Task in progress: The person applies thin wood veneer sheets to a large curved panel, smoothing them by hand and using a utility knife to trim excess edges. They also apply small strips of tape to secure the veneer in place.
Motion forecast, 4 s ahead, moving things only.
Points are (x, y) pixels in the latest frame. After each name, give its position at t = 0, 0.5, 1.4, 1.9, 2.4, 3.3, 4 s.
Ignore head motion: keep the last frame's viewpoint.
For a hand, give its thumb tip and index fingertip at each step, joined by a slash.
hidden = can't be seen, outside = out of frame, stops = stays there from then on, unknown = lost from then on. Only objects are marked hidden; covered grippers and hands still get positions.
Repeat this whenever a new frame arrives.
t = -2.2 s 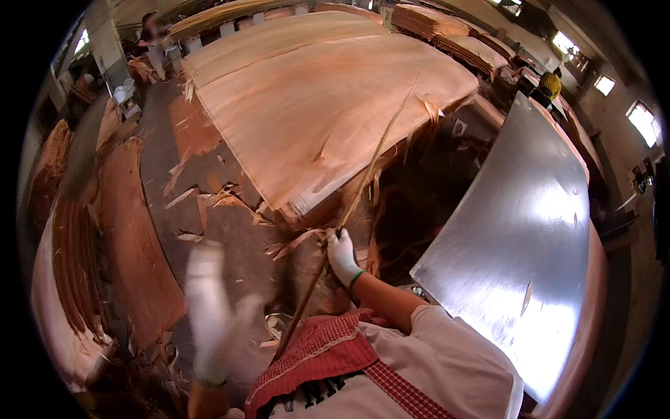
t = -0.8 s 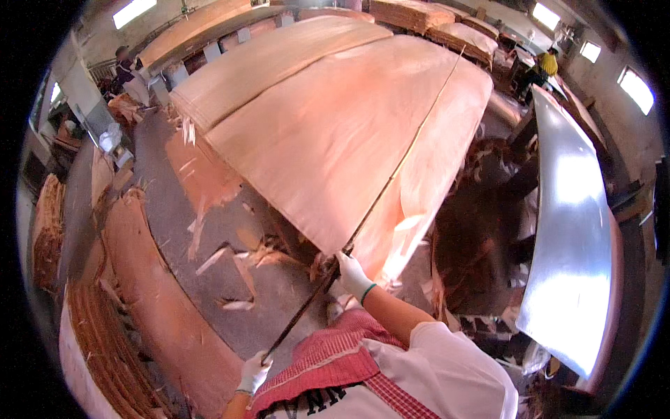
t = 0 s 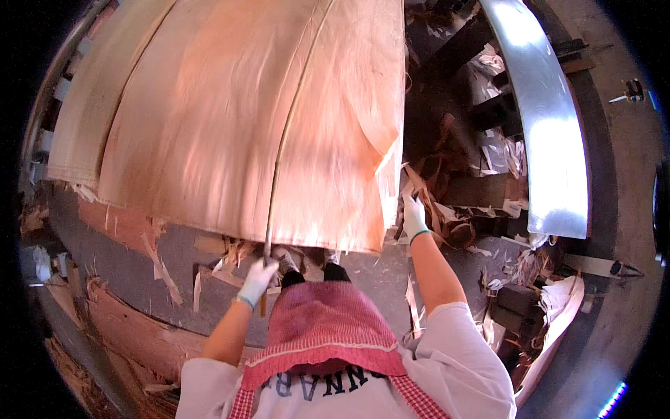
long thin bamboo stick: (283, 141) (293, 121) hidden hidden hidden (343, 276) (522, 372)
large veneer sheet with holes: (262, 110) (270, 109) (243, 53) (220, 63) (203, 78) (183, 83) (476, 146)
small dark utility knife: hidden (379, 165) (233, 108) (235, 140) (241, 158) (355, 184) (556, 316)
left hand: (277, 263)/(276, 267) (275, 272)/(277, 275) (265, 258)/(264, 258) (269, 264)/(266, 269) (220, 262)/(220, 265) (235, 249)/(234, 234) (236, 289)/(249, 262)
right hand: (404, 193)/(401, 196) (366, 167)/(376, 163) (231, 111)/(237, 112) (237, 145)/(242, 143) (227, 163)/(243, 161) (333, 187)/(330, 189) (547, 316)/(544, 313)

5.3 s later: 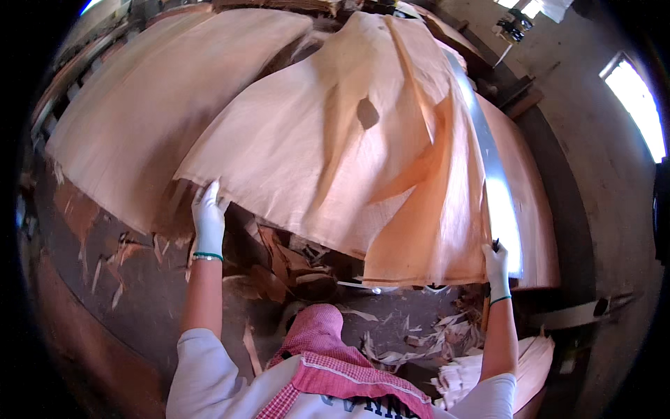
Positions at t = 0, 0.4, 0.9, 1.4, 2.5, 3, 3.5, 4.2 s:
long thin bamboo stick: (485, 312) (489, 292) hidden hidden (485, 277) (488, 284) (490, 275) (502, 280)
large veneer sheet with holes: (372, 120) (390, 128) (388, 125) (377, 122) (386, 119) (398, 137) (415, 143) (426, 144)
small dark utility knife: (495, 245) (493, 239) (484, 263) (481, 277) hidden hidden hidden hidden
left hand: (214, 182)/(215, 179) (274, 200)/(271, 198) (273, 250)/(265, 248) (337, 241)/(329, 235) (385, 238)/(371, 222) (392, 243)/(381, 231) (381, 243)/(368, 225) (377, 244)/(364, 225)
right hand: (486, 246)/(485, 249) (488, 241)/(487, 242) (482, 264)/(483, 260) (478, 280)/(481, 277) (468, 273)/(468, 271) (479, 299)/(481, 297) (482, 281)/(484, 282) (484, 304)/(487, 304)

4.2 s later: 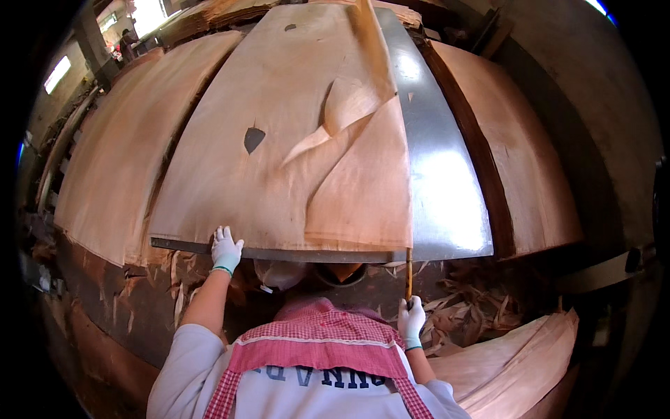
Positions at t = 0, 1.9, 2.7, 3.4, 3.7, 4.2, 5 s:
long thin bamboo stick: (409, 270) (348, 168) (285, 106) stops
large veneer sheet with holes: (298, 120) (355, 132) stops
small dark utility knife: hidden hidden (342, 309) (393, 283) (432, 317) (425, 292) (438, 280)
white tape strip: hidden hidden hidden (343, 281) (343, 314) (333, 323) (390, 268)
left hand: (241, 242)/(226, 227) (299, 267)/(307, 264) (287, 287)/(283, 286) (378, 315)/(374, 304) (416, 325)/(415, 316) (413, 300)/(408, 286) (345, 262)/(341, 262)
right hand: (403, 300)/(409, 299) (335, 266)/(337, 270) (333, 312)/(335, 312) (380, 292)/(378, 288) (433, 324)/(426, 311) (422, 292)/(421, 289) (437, 275)/(438, 273)

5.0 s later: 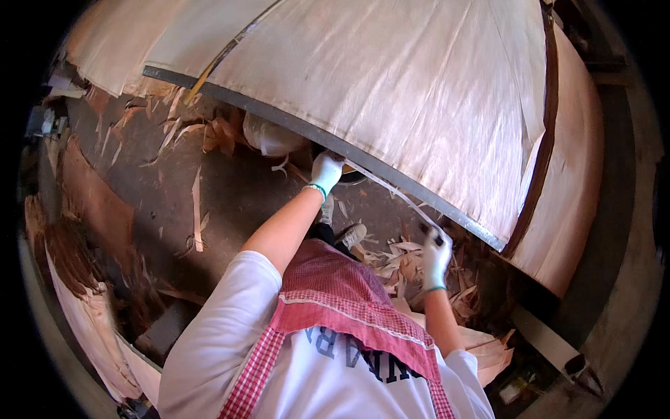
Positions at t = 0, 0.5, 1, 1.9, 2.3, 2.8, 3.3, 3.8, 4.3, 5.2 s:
small dark utility knife: (432, 234) (357, 182) (369, 185) (619, 321) (647, 227) (545, 105) (498, 88) (535, 105) (518, 124) (519, 127)
white tape strip: (389, 189) (290, 152) (353, 175) (617, 298) (635, 233) (539, 109) (527, 126) (543, 125) (512, 128) (512, 133)
left hand: (342, 156)/(339, 153) (251, 155)/(253, 156) (359, 182)/(357, 179) (511, 117)/(503, 117) (505, 121)/(495, 118) (506, 126)/(499, 126) (514, 112)/(509, 101) (510, 112)/(501, 107) (518, 141)/(510, 143) (511, 140)/(504, 141)
right hand: (434, 228)/(436, 226) (350, 181)/(354, 177) (369, 196)/(369, 174) unknown

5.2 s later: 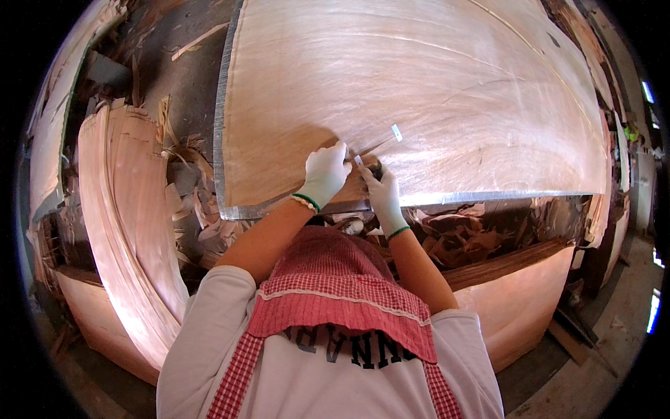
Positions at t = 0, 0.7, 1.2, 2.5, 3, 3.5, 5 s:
small dark utility knife: (376, 171) (404, 162) (377, 188) (438, 201) (460, 124) (470, 103) hidden
white tape strip: (360, 164) (378, 200) hidden (393, 221) (496, 191) (478, 148) hidden
left hand: (349, 164)/(341, 156) (335, 166)/(343, 152) (284, 201)/(274, 191) (297, 200)/(303, 177) (427, 132)/(432, 101) (455, 111)/(458, 94) (199, 245)/(188, 233)
right hand: (363, 165)/(364, 168) (390, 166)/(391, 169) (365, 184)/(366, 184) (433, 203)/(436, 205) (450, 122)/(451, 127) (458, 99)/(460, 102) (326, 224)/(327, 219)

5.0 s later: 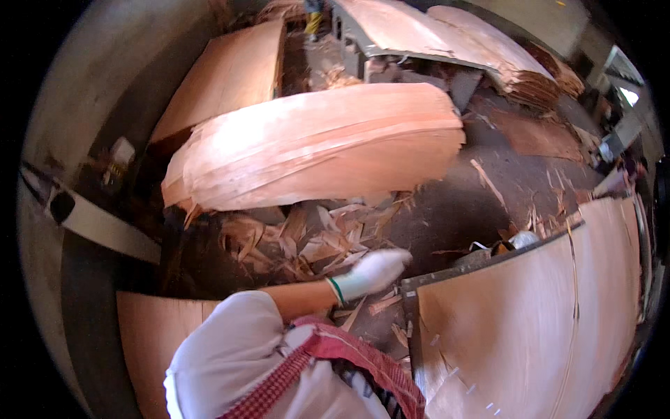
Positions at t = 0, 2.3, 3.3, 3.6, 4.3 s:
long thin bamboo stick: (576, 314) (576, 314) (529, 397) (490, 416) (490, 416)
small dark utility knife: hidden (578, 209) (563, 283) (602, 236) (626, 243)
long narrow veneer strip: hidden (559, 141) (614, 161) (631, 195) (642, 253)
left hand: (405, 267)/(411, 256) (536, 85)/(537, 83) (622, 145)/(625, 146) (645, 179)/(649, 180) unknown
right hand: (412, 359)/(411, 357) (580, 203)/(577, 204) (564, 279)/(562, 284) (604, 233)/(604, 244) (626, 240)/(624, 242)

